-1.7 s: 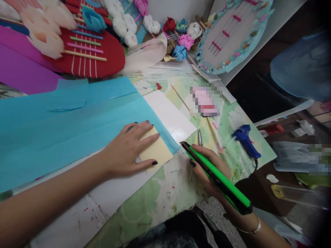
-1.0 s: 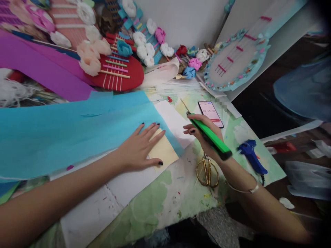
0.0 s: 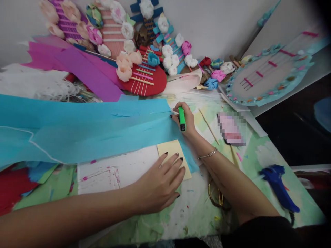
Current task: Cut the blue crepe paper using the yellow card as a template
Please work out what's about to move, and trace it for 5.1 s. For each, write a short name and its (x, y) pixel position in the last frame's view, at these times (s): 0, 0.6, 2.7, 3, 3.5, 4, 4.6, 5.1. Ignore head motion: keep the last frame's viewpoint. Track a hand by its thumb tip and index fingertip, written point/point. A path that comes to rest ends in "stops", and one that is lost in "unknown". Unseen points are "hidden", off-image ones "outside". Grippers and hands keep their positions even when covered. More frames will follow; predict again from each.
green utility knife: (182, 117) (183, 116) (192, 113) stops
blue crepe paper sheet: (90, 132) (98, 131) (108, 133) (104, 131) (110, 136) (112, 137) (111, 120) (98, 114)
left hand: (181, 193)/(185, 170) (179, 195)/(189, 186) (174, 178)/(176, 163) (156, 155)/(150, 154) (126, 104)/(123, 100) (121, 105)/(118, 103) (116, 92)/(113, 88) (140, 106)/(140, 100)
right hand: (173, 117)/(176, 111) (173, 113)/(177, 108) (179, 107)/(183, 105) (183, 105)/(188, 104) (184, 106)/(188, 105) (183, 106)/(188, 105) (184, 106)/(187, 105) (184, 108)/(187, 105)

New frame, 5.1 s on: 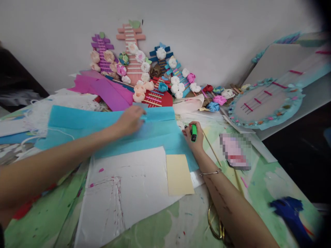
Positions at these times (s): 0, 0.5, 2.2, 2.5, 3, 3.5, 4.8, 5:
green utility knife: (194, 132) (191, 132) (207, 162) stops
blue crepe paper sheet: (114, 129) (115, 134) (144, 135) stops
yellow card: (179, 174) (180, 176) (178, 158) (174, 160) (177, 168) stops
left hand: (147, 124)/(148, 119) (171, 217)/(187, 178) (164, 172)/(175, 166) (169, 175)/(176, 172) (173, 191)/(181, 188) (173, 192)/(181, 191) stops
right hand: (186, 128)/(189, 125) (185, 129)/(186, 126) (194, 158)/(198, 149) stops

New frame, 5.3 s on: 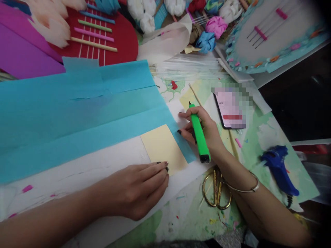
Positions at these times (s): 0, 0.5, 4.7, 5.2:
green utility knife: (200, 135) (196, 135) (190, 134) (190, 134)
left hand: (160, 190)/(169, 182) (161, 181)/(168, 182) (163, 173)/(162, 143) (162, 173)/(162, 143)

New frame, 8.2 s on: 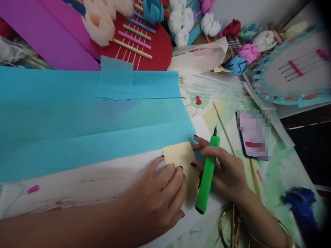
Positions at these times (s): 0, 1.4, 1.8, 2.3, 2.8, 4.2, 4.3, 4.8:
green utility knife: (208, 173) (204, 169) (204, 170) (209, 165) (210, 166) (213, 142) stops
yellow card: (183, 167) (182, 168) (182, 168) (184, 178) (185, 179) (189, 187) stops
left hand: (187, 209)/(186, 182) (188, 215)/(185, 187) (188, 218)/(185, 182) (179, 208)/(185, 170) (182, 212)/(184, 171) (186, 225)/(185, 174) stops
right hand: (196, 163)/(201, 158) (192, 164)/(196, 156) (193, 165)/(196, 154) (197, 162)/(199, 150) (198, 161)/(199, 147) (181, 144)/(185, 144) stops

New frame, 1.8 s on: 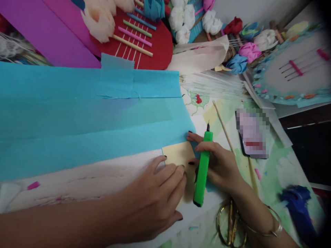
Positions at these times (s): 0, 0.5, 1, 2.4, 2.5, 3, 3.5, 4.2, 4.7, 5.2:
green utility knife: (203, 167) (208, 163) (209, 164) (213, 140) (211, 139) (212, 138) (211, 138) (212, 137) (215, 138) (217, 138)
yellow card: (182, 165) (183, 176) (184, 176) (189, 183) stops
left hand: (187, 214)/(185, 179) (178, 204)/(185, 168) (181, 208)/(184, 168) (185, 221)/(185, 172) stops
right hand: (193, 163)/(196, 152) (196, 160)/(199, 148) (197, 159)/(199, 145) (181, 142)/(185, 142) (181, 142)/(185, 144) (181, 142)/(184, 144) (179, 143)/(183, 144) (180, 142)/(185, 144) (182, 141)/(187, 144) (184, 141)/(189, 144)

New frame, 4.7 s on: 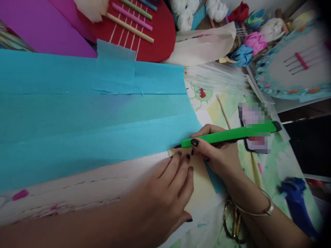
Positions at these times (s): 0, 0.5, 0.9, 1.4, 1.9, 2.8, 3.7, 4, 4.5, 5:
green utility knife: (227, 135) (229, 135) (233, 135) (237, 132) (243, 131) stops
right hand: (190, 139)/(195, 141) (192, 138)/(197, 141) (196, 138)/(199, 140) (200, 136)/(205, 140) (206, 133)/(210, 137) stops

